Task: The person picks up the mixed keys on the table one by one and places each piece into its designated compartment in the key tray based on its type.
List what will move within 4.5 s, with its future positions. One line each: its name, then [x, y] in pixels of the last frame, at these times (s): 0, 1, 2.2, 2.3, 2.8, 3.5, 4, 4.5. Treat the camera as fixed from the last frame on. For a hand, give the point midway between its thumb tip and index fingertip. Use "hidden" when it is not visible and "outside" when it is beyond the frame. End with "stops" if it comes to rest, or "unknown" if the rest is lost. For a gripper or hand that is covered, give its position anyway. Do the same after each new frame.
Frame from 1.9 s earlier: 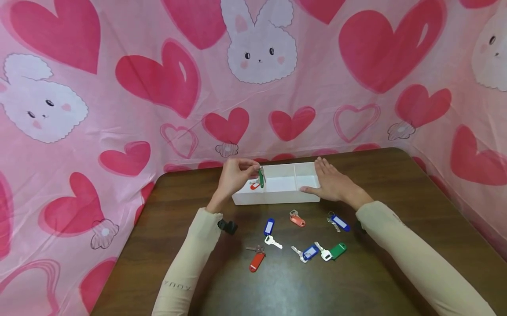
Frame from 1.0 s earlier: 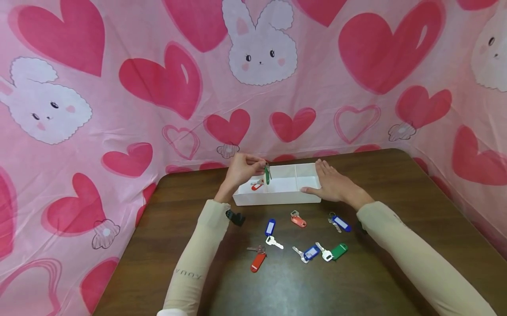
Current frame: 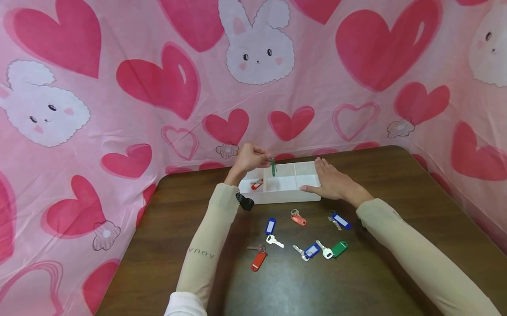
key with green tag: [273, 168] [276, 169] [281, 171] [282, 176] [285, 185] stops
left hand: [272, 155] [274, 157] [279, 160] [279, 160] [282, 162] [284, 164] [288, 166] [288, 172]

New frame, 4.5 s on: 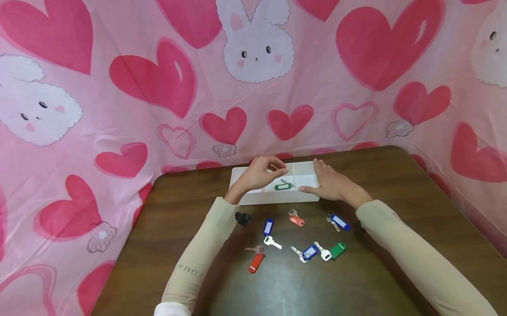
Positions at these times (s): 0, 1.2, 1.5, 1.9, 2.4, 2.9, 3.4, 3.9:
left hand: [287, 172] [275, 212] [272, 221] [269, 227] [269, 236] [266, 242] [264, 250] [264, 257]

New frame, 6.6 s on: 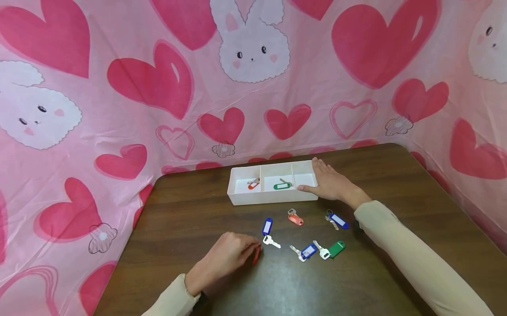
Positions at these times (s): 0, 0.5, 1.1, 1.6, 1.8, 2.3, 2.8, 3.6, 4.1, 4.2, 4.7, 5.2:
key with red tag: [257, 254] [261, 242] [257, 230] [256, 223] [256, 217] [253, 202] [251, 193] [248, 182] [248, 177] [248, 177] [248, 174] [248, 172]
left hand: [259, 251] [259, 242] [254, 228] [252, 219] [251, 213] [247, 197] [245, 187] [243, 175] [241, 168] [242, 168] stops

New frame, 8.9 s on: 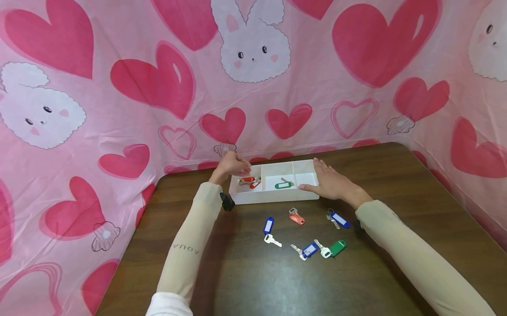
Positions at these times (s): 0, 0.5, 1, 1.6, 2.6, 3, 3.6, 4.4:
left hand: [250, 167] [251, 169] [251, 170] [255, 177] [262, 199] [264, 207] [268, 221] [267, 231]

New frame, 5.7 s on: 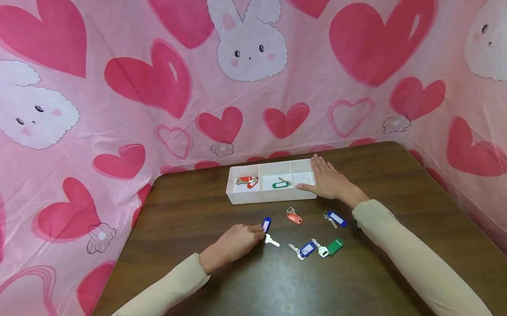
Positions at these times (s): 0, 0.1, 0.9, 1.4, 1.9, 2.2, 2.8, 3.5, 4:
key with blue tag: [268, 232] [268, 232] [268, 233] [269, 232] [267, 226] [264, 227] [266, 223] [267, 218] [271, 210]
left hand: [263, 240] [262, 240] [261, 242] [263, 238] [263, 233] [264, 230] [266, 222] [266, 213] [270, 203]

